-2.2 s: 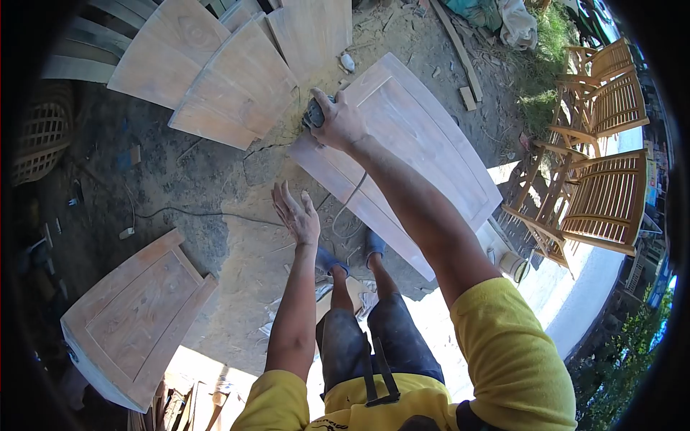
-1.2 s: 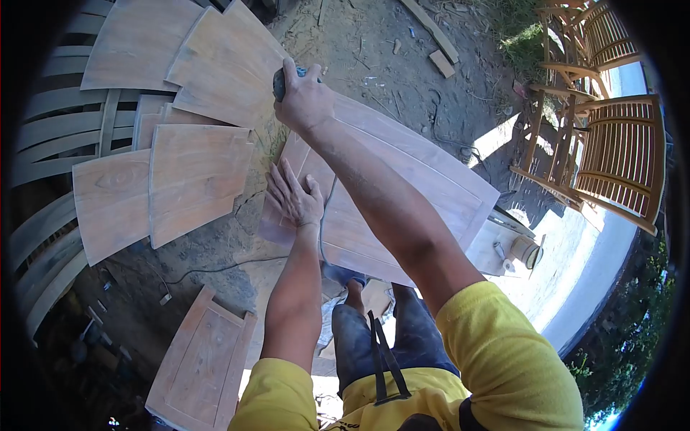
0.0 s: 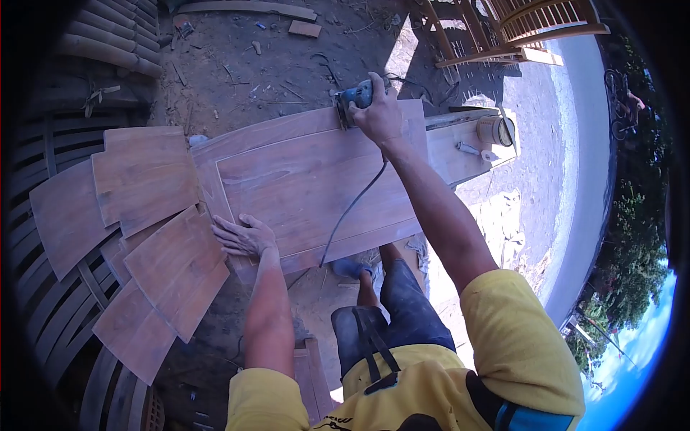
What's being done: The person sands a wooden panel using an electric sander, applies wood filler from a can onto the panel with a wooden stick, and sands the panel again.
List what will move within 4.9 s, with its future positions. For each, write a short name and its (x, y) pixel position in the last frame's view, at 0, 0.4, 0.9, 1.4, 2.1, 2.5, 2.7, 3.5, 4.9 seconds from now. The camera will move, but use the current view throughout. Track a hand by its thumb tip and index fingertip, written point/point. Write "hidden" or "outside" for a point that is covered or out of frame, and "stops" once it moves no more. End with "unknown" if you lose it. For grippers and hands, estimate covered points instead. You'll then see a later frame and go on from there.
blue electric palm sander: (355, 101) (424, 107) (430, 167) (424, 140) (290, 165) (423, 156) (392, 180) (376, 235) (398, 227)
right hand: (351, 106)/(373, 73) (425, 105)/(444, 81) (430, 173)/(448, 147) (422, 140)/(446, 121) (286, 184)/(291, 139) (421, 155)/(446, 133) (391, 184)/(415, 156) (377, 242)/(398, 214) (397, 232)/(415, 207)

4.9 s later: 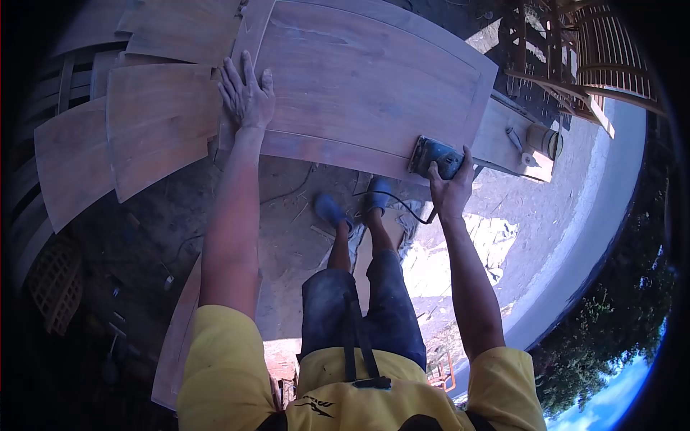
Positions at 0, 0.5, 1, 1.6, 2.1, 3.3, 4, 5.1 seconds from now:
blue electric palm sander: (436, 158) (235, 116) (356, 149) (500, 228) (500, 264) hidden hidden hidden
large framed wooden door panel: (364, 86) (358, 90) (359, 82) (367, 87) (432, 82) (610, 179) (616, 191) (614, 162)
left hand: (265, 72)/(241, 53) (224, 147)/(215, 134) (237, 137)/(225, 130) (234, 134)/(224, 130) (232, 182)/(204, 153) unknown
right hand: (431, 164)/(464, 144) (238, 137)/(235, 88) (353, 157)/(376, 116) (499, 225)/(523, 221) (504, 262)/(522, 263) unknown

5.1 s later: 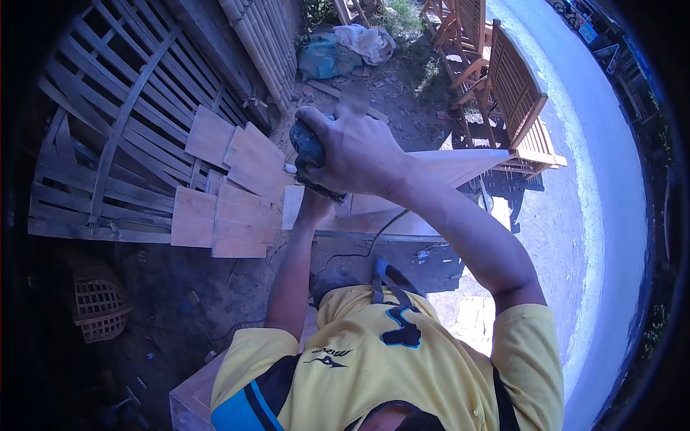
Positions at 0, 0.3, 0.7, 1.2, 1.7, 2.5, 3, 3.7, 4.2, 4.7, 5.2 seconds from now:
blue electric palm sander: (310, 154) (384, 142) (373, 143) (463, 136) (513, 133) (470, 132) (309, 164) (455, 146) (406, 154) (376, 170) (480, 165)
large framed wooden door panel: (410, 178) (402, 187) (421, 177) (399, 181) (412, 175) (401, 183) (421, 179) (405, 191) (406, 197) (427, 180) (397, 184)
left hand: (347, 180)/(337, 158) (352, 179)/(347, 169) (348, 179)/(345, 168) (347, 178)/(344, 169) (347, 180)/(346, 172) (352, 183)/(343, 172) (345, 190)/(333, 167) (356, 193)/(343, 181) (353, 192)/(346, 181) (346, 182)/(342, 166) (345, 194)/(349, 174)
right hand: (316, 171)/(314, 111) (378, 145)/(385, 91) (372, 155)/(380, 102) (458, 138)/(474, 99) (507, 129)/(524, 106) (468, 129)/(480, 93) (317, 178)/(314, 118) (446, 135)/(448, 98) (401, 150)/(396, 104) (376, 189)/(383, 128) (475, 179)/(506, 142)

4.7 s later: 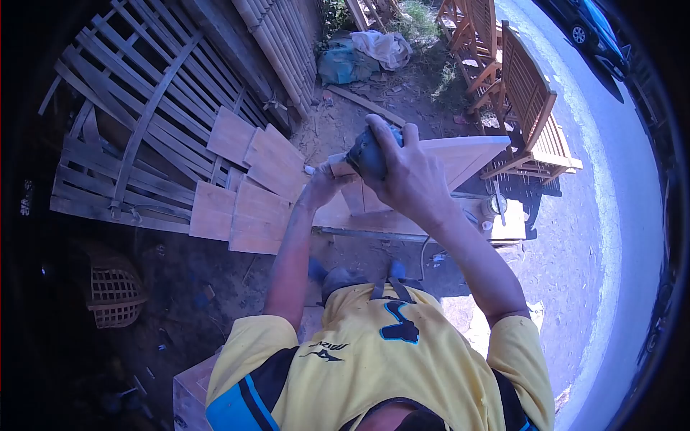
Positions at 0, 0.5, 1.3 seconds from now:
blue electric palm sander: (372, 154) (477, 152) (325, 144)
large framed wooden door panel: (431, 172) (402, 177) (420, 172)
right hand: (373, 173)/(376, 116) (473, 166)/(500, 128) (333, 169)/(333, 116)

